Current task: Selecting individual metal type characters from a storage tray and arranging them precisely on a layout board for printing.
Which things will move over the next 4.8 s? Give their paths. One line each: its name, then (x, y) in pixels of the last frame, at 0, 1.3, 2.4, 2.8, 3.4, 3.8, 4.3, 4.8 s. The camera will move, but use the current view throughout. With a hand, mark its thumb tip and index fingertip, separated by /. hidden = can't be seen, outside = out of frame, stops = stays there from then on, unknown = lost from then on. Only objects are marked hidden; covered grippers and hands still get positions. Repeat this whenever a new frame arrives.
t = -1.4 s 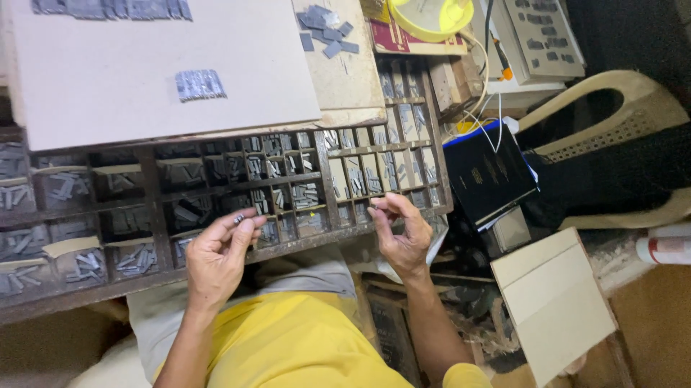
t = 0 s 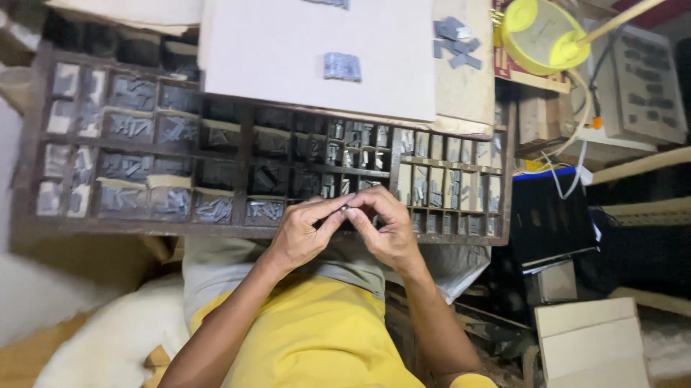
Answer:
left hand: (345, 210)/(357, 195) (346, 206)/(353, 192) (345, 205)/(359, 191) (333, 223)/(340, 201) (304, 226)/(311, 220) (307, 228)/(315, 215) (311, 232)/(317, 212) (314, 123)/(327, 84)
right hand: (351, 208)/(350, 202) (468, 174)/(482, 160) (386, 203)/(382, 197) (344, 201)/(341, 199) (326, 203)/(322, 195) (344, 88)/(358, 78) (326, 78)/(343, 55) (341, 88)/(351, 54)

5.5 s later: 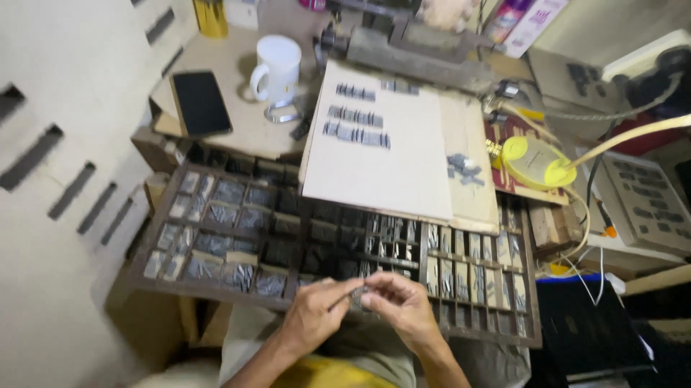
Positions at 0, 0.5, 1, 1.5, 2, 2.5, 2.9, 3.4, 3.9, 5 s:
row of silver-grey metal type: (360, 293) (366, 300) (367, 302) (359, 299) (351, 288) (352, 288) (373, 302) (399, 313) (391, 310) (366, 292)
left hand: (351, 295)/(364, 278) (368, 301)/(376, 292) (370, 303)/(378, 294) (367, 302)/(369, 292) (359, 292)/(361, 282) (360, 293)/(362, 281) (381, 307)/(389, 300) (405, 314)/(414, 308) (398, 315)/(405, 308) (368, 296)/(377, 288)
right hand: (364, 299)/(364, 285) (369, 304)/(373, 294) (373, 305)/(376, 299) (449, 296)/(447, 293) (503, 294)/(504, 293) (505, 293)/(506, 292) (467, 301)/(473, 292) (417, 312)/(428, 297) (409, 312)/(423, 293) (435, 325)/(437, 318)

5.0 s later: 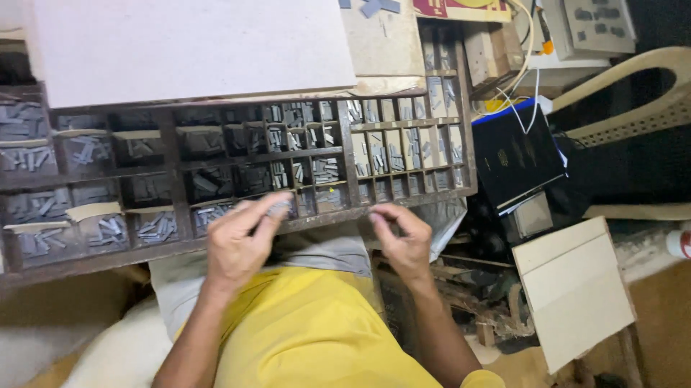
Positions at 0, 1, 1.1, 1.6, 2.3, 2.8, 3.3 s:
row of silver-grey metal type: (279, 207) (304, 218) (311, 220) (310, 224) (292, 217) (205, 241) hidden
left hand: (282, 211)/(289, 199) (308, 219)/(316, 207) (312, 221)/(320, 210) (312, 225)/(321, 211) (298, 221)/(306, 210) (214, 238)/(220, 229) outside
right hand: (370, 214)/(371, 207) (341, 210)/(340, 205) (323, 223)/(322, 213) (316, 225)/(316, 214) (330, 189)/(332, 192) (432, 92)/(431, 105) (358, 57)/(360, 69)

